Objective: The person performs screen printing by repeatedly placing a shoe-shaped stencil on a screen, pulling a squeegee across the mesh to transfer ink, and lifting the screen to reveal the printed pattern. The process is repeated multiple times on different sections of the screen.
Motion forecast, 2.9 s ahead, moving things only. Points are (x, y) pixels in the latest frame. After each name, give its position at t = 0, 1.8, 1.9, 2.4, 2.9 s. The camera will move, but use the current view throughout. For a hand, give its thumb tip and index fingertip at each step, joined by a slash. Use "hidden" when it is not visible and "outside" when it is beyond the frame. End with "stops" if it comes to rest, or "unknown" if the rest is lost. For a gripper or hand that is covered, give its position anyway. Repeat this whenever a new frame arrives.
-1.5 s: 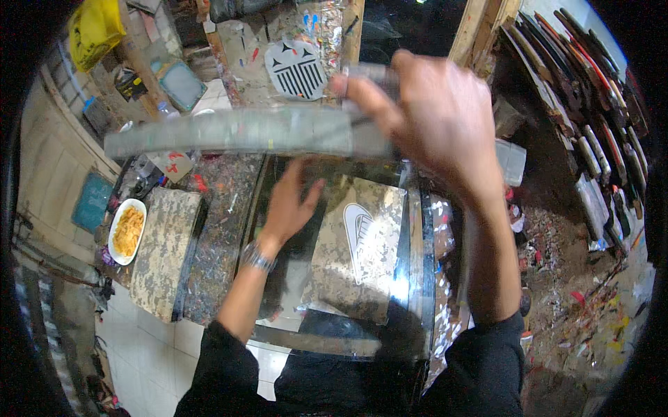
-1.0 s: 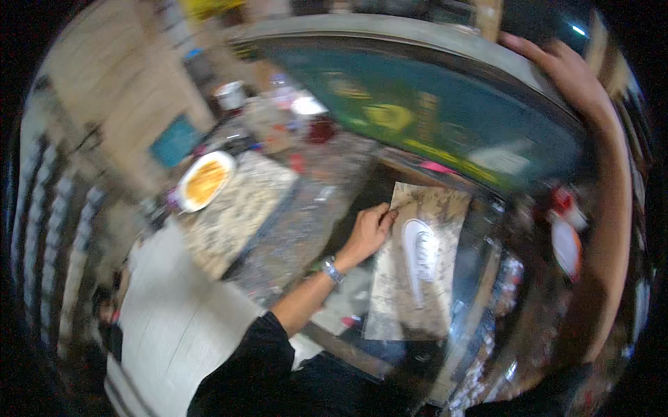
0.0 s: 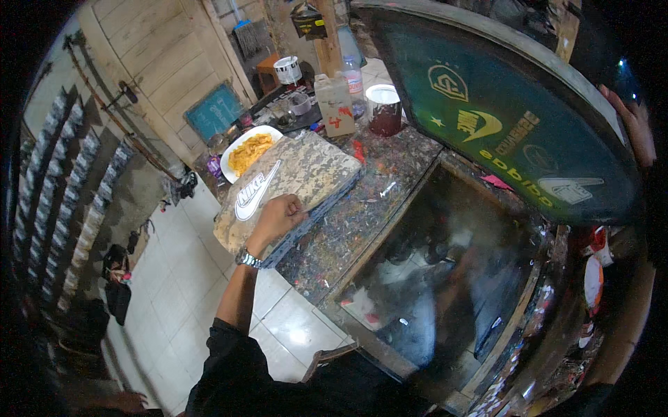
tan camouflage fabric piece: (273, 188) (411, 280) (411, 280) (411, 280) hidden
stack of tan camouflage fabric: (303, 188) (444, 318) (472, 306) (484, 295) (486, 293)
left hand: (303, 217)/(298, 203) (369, 335)/(375, 310) (400, 323)/(411, 298) (423, 307)/(427, 283) (422, 305)/(428, 281)

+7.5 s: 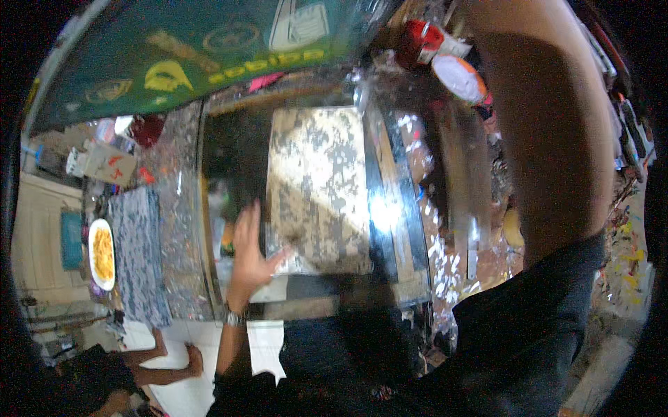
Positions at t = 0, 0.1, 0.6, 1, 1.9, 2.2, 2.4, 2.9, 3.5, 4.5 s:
green mesh printing screen frame: hidden hidden (222, 176) (256, 190) (264, 187) (267, 183) (265, 187) (265, 186) (183, 71) (208, 28)
small squeegee: hidden hidden (275, 152) (333, 252) (300, 136) (319, 195) (308, 114) (318, 250) outside hidden
left hand: (283, 244)/(254, 202) (298, 271)/(264, 219) (218, 269)/(189, 240) (258, 283)/(255, 277) (256, 289)/(252, 280) (258, 289)/(254, 283) (257, 292)/(252, 281) (254, 290)/(250, 282) (261, 147)/(249, 125) (298, 276)/(292, 241)

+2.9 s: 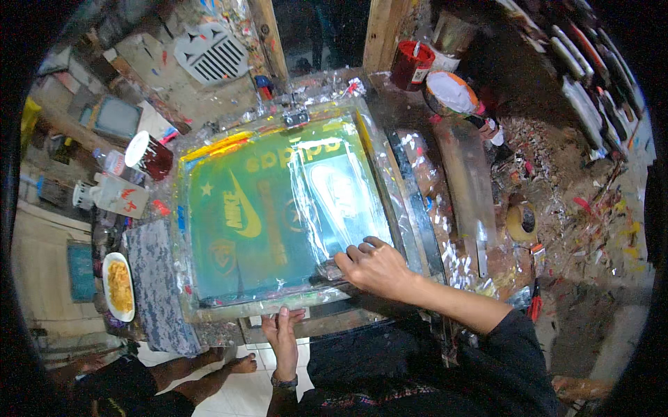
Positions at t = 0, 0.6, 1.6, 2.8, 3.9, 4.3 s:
green mesh printing screen frame: (284, 212) (238, 111) (237, 66) (284, 213) stops
small squeegee: (344, 266) (290, 25) hidden (325, 141) (337, 206) (339, 223)
left hand: (282, 310)/(277, 304) (281, 175)/(266, 155) (324, 293)/(316, 261) (290, 308)/(280, 299) stops
right hand: (345, 267)/(347, 257) (239, 50)/(328, 49) outside (312, 160)/(319, 138) (321, 217)/(331, 195) (333, 226)/(340, 213)

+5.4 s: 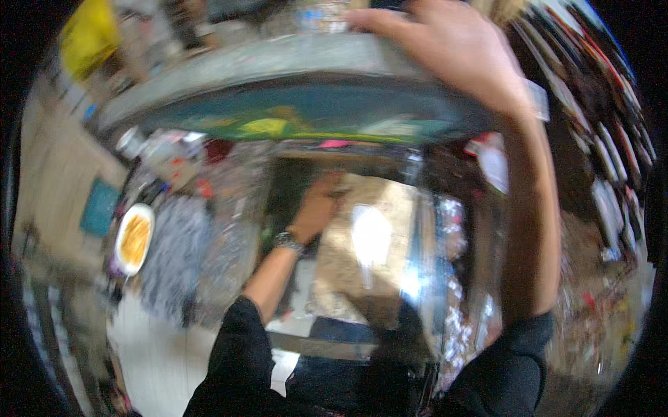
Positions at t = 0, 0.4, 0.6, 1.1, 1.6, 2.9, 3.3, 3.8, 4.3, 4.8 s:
green mesh printing screen frame: (318, 94) (290, 92) (306, 103) (329, 97) (314, 239) (317, 235) (315, 238) (315, 235) (318, 233) (303, 219)
small squeegee: hidden hidden hidden hidden (353, 287) (360, 277) (368, 210) (368, 180) (360, 299) (378, 232)
tan camouflage fabric piece: (365, 248) (193, 269) (185, 285) (184, 293) (184, 293) hidden hidden hidden hidden hidden
left hand: (344, 203)/(345, 186) (156, 302)/(143, 302) (186, 300)/(159, 294) (334, 319)/(341, 293) (277, 309)/(268, 294) (290, 325)/(285, 312) (289, 326)/(284, 314) (287, 324)/(286, 314) (287, 321)/(283, 316) (283, 291)/(278, 271)
right hand: (373, 22)/(378, 20) (395, 9)/outside (373, 2)/outside outside (343, 280)/(370, 264) (347, 273)/(361, 261) (354, 221)/(366, 208) (351, 191)/(366, 179) (355, 301)/(363, 294) (348, 245)/(408, 229)

